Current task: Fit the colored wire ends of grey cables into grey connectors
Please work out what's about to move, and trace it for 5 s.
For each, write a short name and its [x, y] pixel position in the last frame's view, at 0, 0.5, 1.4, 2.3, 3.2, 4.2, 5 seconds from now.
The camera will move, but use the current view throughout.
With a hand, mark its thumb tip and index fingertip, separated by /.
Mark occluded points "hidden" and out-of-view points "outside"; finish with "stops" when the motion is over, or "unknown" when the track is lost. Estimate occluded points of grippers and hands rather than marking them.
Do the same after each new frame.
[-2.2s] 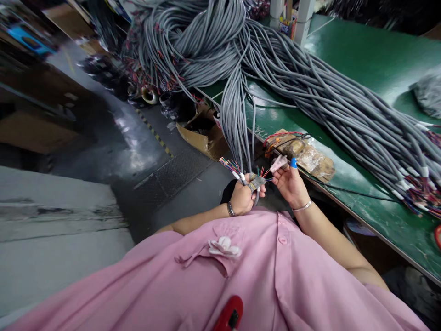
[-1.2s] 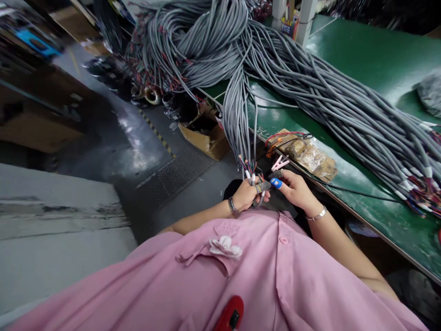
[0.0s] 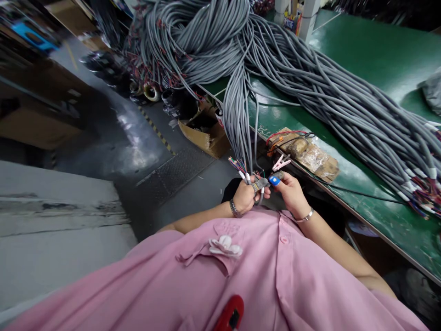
grey cable with colored wire ends: [248, 179] [248, 179] [249, 179] [249, 172] [253, 169] [252, 172] [248, 174]
right hand: [271, 179]/[273, 181] [272, 179]/[276, 183] [273, 177]/[275, 180] [290, 161]/[277, 167] [292, 156]/[279, 165] [289, 157]/[281, 163] [289, 158]/[278, 164]

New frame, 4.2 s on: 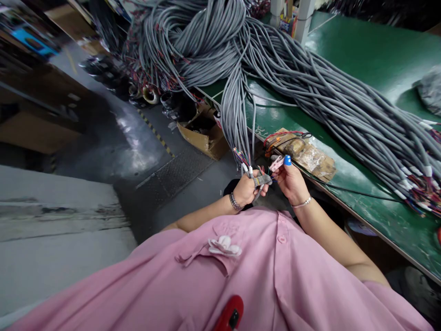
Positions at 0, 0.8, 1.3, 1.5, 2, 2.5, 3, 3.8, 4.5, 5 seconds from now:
right hand: [285, 157]/[278, 164] [286, 159]/[276, 165] [290, 157]/[277, 163] [295, 158]/[277, 165] [288, 159]/[277, 164] [286, 156]/[277, 162] [286, 158]/[276, 163] [287, 157]/[276, 164] [291, 157]/[276, 165] [287, 161]/[279, 167]

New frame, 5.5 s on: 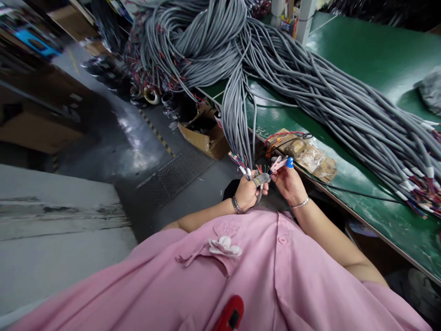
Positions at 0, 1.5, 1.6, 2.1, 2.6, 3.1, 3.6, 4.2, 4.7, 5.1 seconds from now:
grey cable with colored wire ends: [249, 174] [245, 179] [246, 181] [256, 185] [251, 183] [248, 175] [250, 172] [249, 175] [251, 180] [258, 183]
left hand: [268, 175]/[264, 180] [263, 178]/[261, 183] [265, 182]/[261, 186] [274, 194]/[268, 199] [270, 187]/[266, 192] [268, 177]/[265, 181] [270, 174]/[267, 179] [269, 177]/[266, 182] [271, 182]/[268, 186] [277, 183]/[276, 188]
right hand: [289, 159]/[279, 164] [280, 170]/[272, 177] [275, 175]/[272, 182] [270, 182]/[271, 186] [268, 181]/[271, 185] [281, 167]/[275, 167] [288, 159]/[278, 165] [294, 161]/[282, 169] [290, 172]/[283, 175] [294, 177]/[287, 178]

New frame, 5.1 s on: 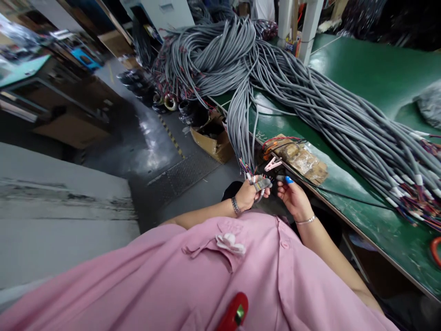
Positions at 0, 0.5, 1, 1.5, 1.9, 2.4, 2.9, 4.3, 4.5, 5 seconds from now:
grey cable with colored wire ends: [252, 180] [282, 202] [299, 209] [270, 199] [236, 189] hidden hidden hidden hidden hidden
grey cable with colored wire ends: hidden hidden hidden hidden hidden [223, 177] [215, 178] [240, 197] [239, 196] [216, 178]
left hand: [269, 181]/[269, 187] [301, 216]/[294, 212] [317, 226]/[310, 218] [283, 203]/[284, 217] [238, 186]/[255, 205] [228, 175]/[234, 191] [217, 176]/[222, 190] [257, 201]/[254, 209] [255, 200]/[253, 207] [229, 176]/[233, 175]
right hand: [287, 178]/[282, 179] [302, 191]/[297, 193] unknown

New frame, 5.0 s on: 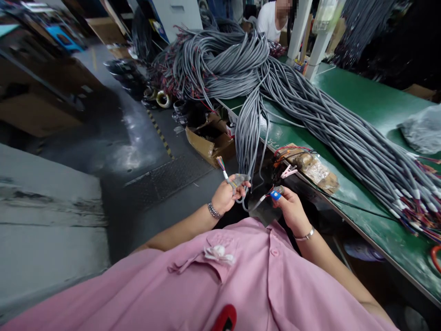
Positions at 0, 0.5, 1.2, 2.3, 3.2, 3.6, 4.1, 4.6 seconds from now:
grey cable with colored wire ends: [231, 182] [261, 187] [256, 188] [259, 192] [259, 192] [256, 191] stops
left hand: [245, 181]/[247, 181] [272, 201]/[267, 197] [273, 191]/[266, 198] [275, 198]/[270, 203] [273, 198]/[269, 203] [271, 194]/[267, 201] [272, 194]/[267, 200] [270, 193]/[265, 198]
right hand: [273, 193]/[272, 196] [273, 195]/[274, 197] [275, 203]/[274, 204] [274, 194]/[274, 197] [273, 192]/[273, 195] [274, 190]/[275, 195] [275, 192]/[273, 195] [275, 196]/[275, 200]

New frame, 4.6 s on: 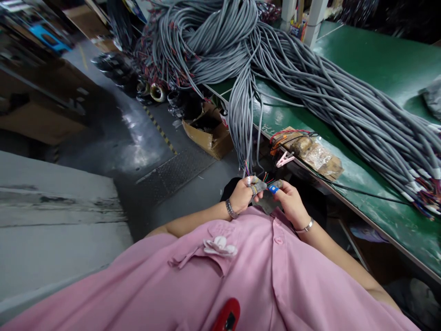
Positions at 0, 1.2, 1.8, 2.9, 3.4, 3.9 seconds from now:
grey cable with colored wire ends: [249, 182] [249, 182] [249, 183] [246, 179] [252, 185] [256, 168]
left hand: [266, 184]/[262, 189] [265, 184]/[261, 189] [265, 183]/[261, 189] [263, 180]/[259, 186] [269, 189]/[262, 193] [274, 172]/[269, 178]
right hand: [271, 187]/[272, 191] [283, 178]/[277, 183] [272, 187]/[273, 189] [277, 187]/[275, 187] [285, 174]/[277, 180] [295, 155]/[280, 163]

